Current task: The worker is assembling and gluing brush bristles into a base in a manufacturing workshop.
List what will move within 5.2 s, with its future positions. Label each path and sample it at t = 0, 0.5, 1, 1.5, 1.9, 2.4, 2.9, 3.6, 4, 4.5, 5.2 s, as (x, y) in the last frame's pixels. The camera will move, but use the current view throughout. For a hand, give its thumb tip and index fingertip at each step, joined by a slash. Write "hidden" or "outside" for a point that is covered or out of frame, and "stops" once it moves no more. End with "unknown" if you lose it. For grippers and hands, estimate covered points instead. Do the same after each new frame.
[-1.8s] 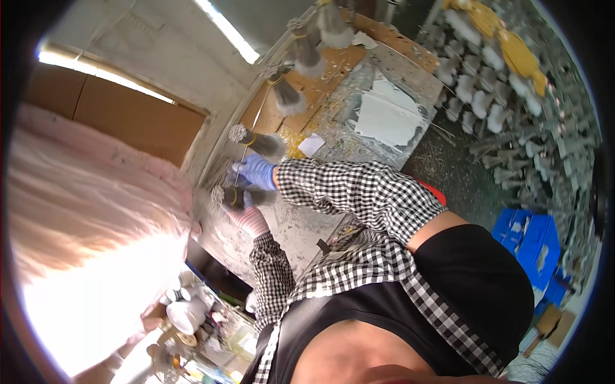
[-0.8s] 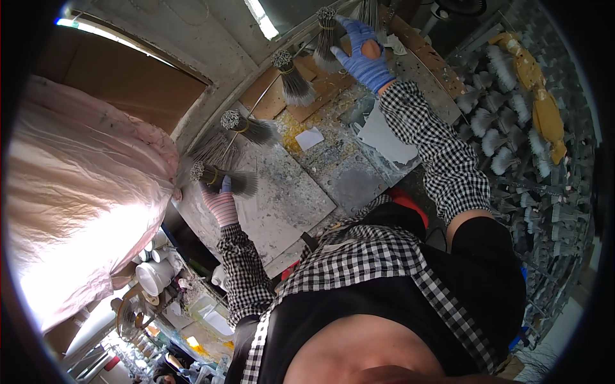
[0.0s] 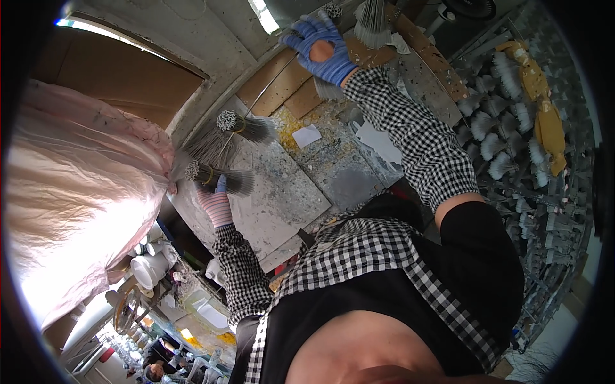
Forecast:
banded bundle of grey wire brushes: (220, 178) (221, 177) (224, 173) (246, 140) (261, 104) (258, 90) (258, 86) (261, 73) (279, 82) stops
banded bundle of grey wire brushes: (244, 126) (244, 126) (247, 128) (252, 134) (270, 100) (276, 87) (278, 82) (282, 72) (285, 78) stops
loose bunch of thin wire brushes: (209, 148) (209, 148) (209, 148) (209, 148) (209, 148) (209, 148) (209, 148) (209, 148) (209, 148) (209, 148) (218, 173)
left hand: (224, 176)/(202, 167) (226, 174)/(204, 166) (231, 171)/(210, 163) (260, 140)/(237, 133) (275, 110)/(253, 98) (275, 93)/(252, 81) (276, 89)/(253, 77) (278, 75)/(256, 65) (286, 132)/(262, 120) (236, 186)/(227, 173) (221, 186)/(212, 171)
right hand: (301, 50)/(286, 39) (311, 48)/(303, 26) (239, 136)/(214, 122) (250, 133)/(230, 117) (271, 97)/(251, 80) (307, 43)/(300, 26) (309, 39)/(300, 23) (305, 38)/(286, 12) (378, 182)/(369, 177) (296, 199)/(288, 193) (208, 156)/(198, 136)

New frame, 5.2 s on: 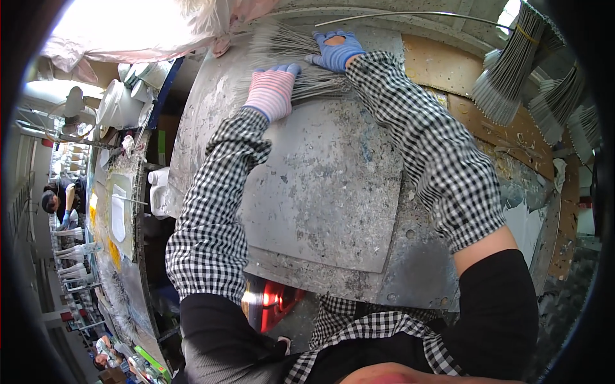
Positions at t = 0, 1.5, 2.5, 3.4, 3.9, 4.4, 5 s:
loose bunch of thin wire brushes: (296, 86) (189, 211) (320, 319) (308, 361) (305, 356) stops
left hand: (282, 100)/(293, 75) (183, 208)/(164, 191) (329, 322)/(327, 299) (316, 367)/(308, 355) (314, 359)/(301, 347) (315, 359)/(302, 345) (312, 354)/(304, 341)
right hand: (308, 57)/(321, 31) (313, 199)/(308, 141) (351, 336)/(351, 323) (327, 358)/(326, 352) (302, 353)/(299, 346) (304, 348)/(302, 345) (306, 346)/(301, 340)

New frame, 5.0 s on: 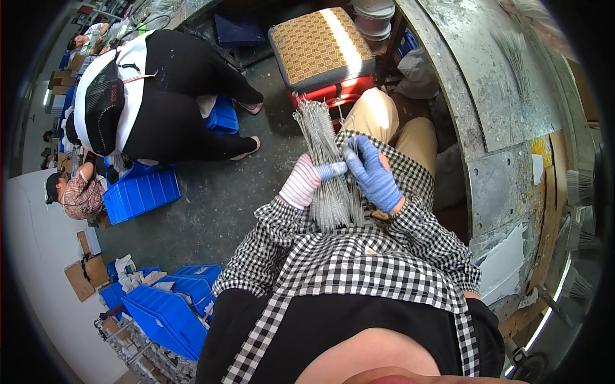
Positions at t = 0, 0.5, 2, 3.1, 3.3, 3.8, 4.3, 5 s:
loose bunch of thin wire brushes: (324, 163) (310, 152) (331, 161) (317, 147) (326, 150) (299, 114) (383, 164) (531, 195)
left hand: (345, 168)/(344, 151) (323, 141)/(324, 131) (343, 175)/(351, 161) (331, 144)/(333, 135) (333, 134)/(343, 129) (315, 105)/(317, 93) (403, 177)/(414, 145) (522, 211)/(536, 201)
right hand: (351, 153)/(350, 145) (367, 170)/(353, 160) (455, 80)/(439, 72) (409, 119)/(405, 117) (418, 138)/(415, 133) (404, 154)/(401, 138) (395, 155)/(397, 132) (555, 194)/(561, 178)

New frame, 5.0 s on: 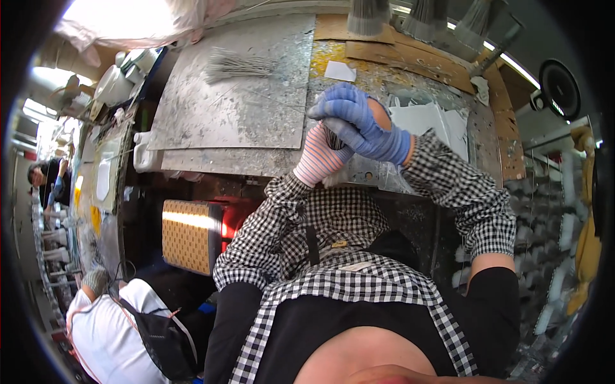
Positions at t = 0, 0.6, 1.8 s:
loose bunch of thin wire brushes: (334, 144) (331, 151) (334, 176)
left hand: (356, 141)/(353, 115) (329, 125)/(347, 115) (338, 204)/(341, 180)
right hand: (330, 129)/(316, 113) (284, 146)/(266, 94) (332, 212)/(335, 173)

